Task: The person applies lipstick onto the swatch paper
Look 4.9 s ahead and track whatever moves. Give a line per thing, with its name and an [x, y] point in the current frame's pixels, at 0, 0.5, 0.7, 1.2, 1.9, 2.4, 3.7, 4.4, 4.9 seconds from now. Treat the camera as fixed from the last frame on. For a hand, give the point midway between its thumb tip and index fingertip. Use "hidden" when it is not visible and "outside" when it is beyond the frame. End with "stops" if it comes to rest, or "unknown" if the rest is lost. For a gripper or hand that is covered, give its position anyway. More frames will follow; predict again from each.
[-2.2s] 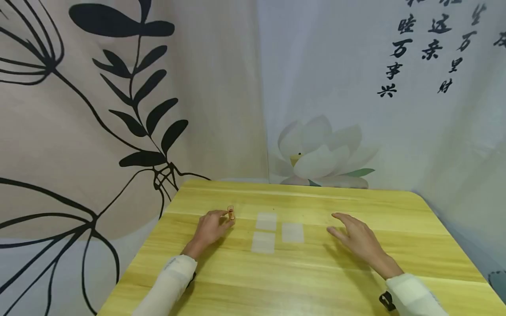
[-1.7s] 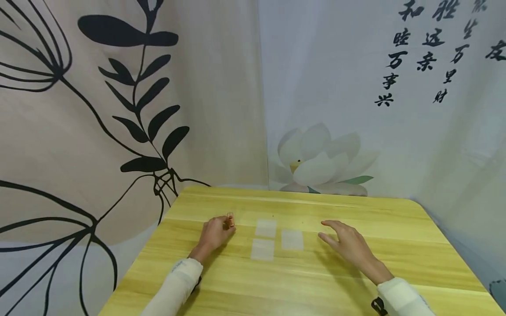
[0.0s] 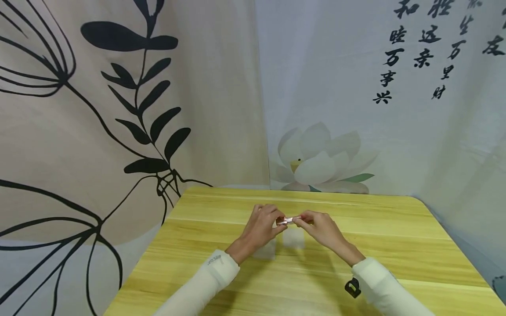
rose-gold lipstick tube: [284, 221] [285, 221] [285, 221] [284, 222] [281, 222] [268, 224] [260, 224] stops
clear orange lipstick cap: [293, 219] [294, 221] [296, 219] [296, 221] [298, 219] [319, 220] [355, 232] [354, 233] hidden
left hand: [280, 225] [281, 224] [282, 223] [279, 224] [276, 225] [263, 227] [255, 229] stops
right hand: [289, 221] [290, 221] [291, 220] [291, 221] [295, 219] [316, 216] [347, 230] [346, 228] [335, 219]

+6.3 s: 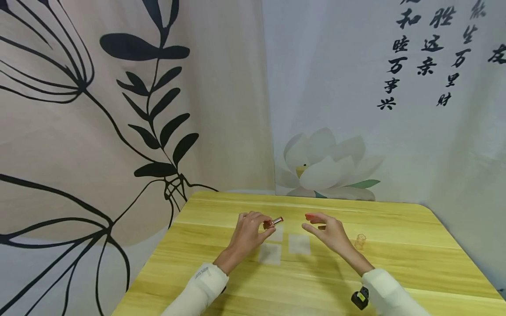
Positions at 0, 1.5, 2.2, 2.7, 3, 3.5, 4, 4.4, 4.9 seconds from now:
left hand: [269, 228] [280, 224] [281, 224] [282, 225] [282, 225] [279, 224] [268, 219] stops
right hand: [299, 220] [281, 218] [281, 219] [281, 221] [281, 221] [280, 219] [281, 221] [271, 215] [271, 216]

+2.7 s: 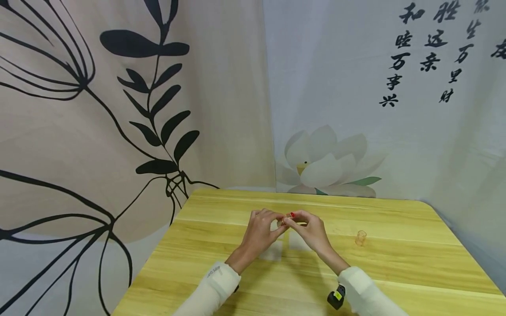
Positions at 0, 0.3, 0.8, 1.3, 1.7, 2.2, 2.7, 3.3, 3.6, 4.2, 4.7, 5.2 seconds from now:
rose-gold lipstick tube: [284, 219] [283, 219] [283, 218] [272, 211] [274, 213] [273, 211] [263, 208] [262, 212] [264, 214] [266, 216] stops
left hand: [282, 222] [282, 222] [280, 221] [269, 216] [272, 217] [269, 215] [260, 209] [259, 213] [261, 215] stops
right hand: [282, 219] [282, 219] [280, 217] [281, 218] [272, 212] [272, 214] [278, 221] [276, 226] stops

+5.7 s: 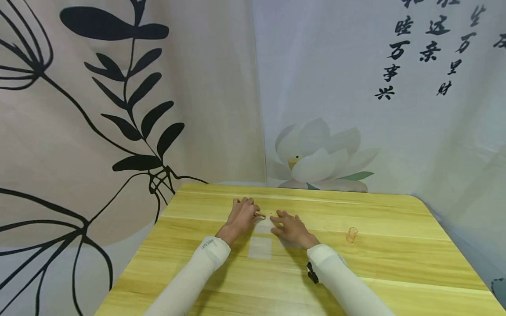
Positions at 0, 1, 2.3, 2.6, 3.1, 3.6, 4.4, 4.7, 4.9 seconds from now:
rose-gold lipstick tube: [258, 214] [258, 216] [258, 220] [258, 221] [259, 222] stops
left hand: [254, 215] [254, 217] [254, 221] [254, 222] [254, 223] [254, 224] stops

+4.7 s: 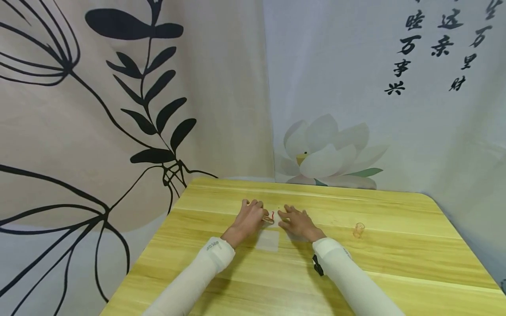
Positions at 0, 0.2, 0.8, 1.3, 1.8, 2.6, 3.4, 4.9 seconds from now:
rose-gold lipstick tube: [266, 219] [266, 219] [267, 222] [267, 222] [266, 216] [266, 216] [275, 216] [292, 222]
left hand: [262, 220] [262, 221] [262, 224] [262, 224] [261, 218] [261, 219] [271, 217] [288, 221]
right hand: [275, 218] [275, 217] [274, 217] [274, 217] [274, 217] [275, 216] [296, 225] [300, 230]

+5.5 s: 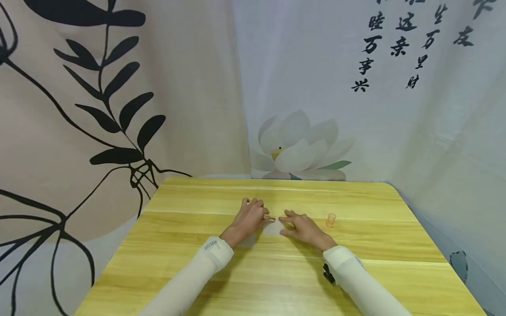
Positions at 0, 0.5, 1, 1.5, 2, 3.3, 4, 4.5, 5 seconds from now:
rose-gold lipstick tube: [267, 218] [266, 220] [266, 222] [267, 223] [267, 225] [266, 229] [263, 223] [250, 220] [240, 221]
left hand: [263, 219] [262, 221] [262, 223] [262, 224] [262, 226] [262, 232] [258, 224] [245, 222] [235, 223]
right hand: [276, 225] [275, 225] [276, 224] [275, 225] [276, 224] [275, 223] [275, 223] [275, 221] [259, 227]

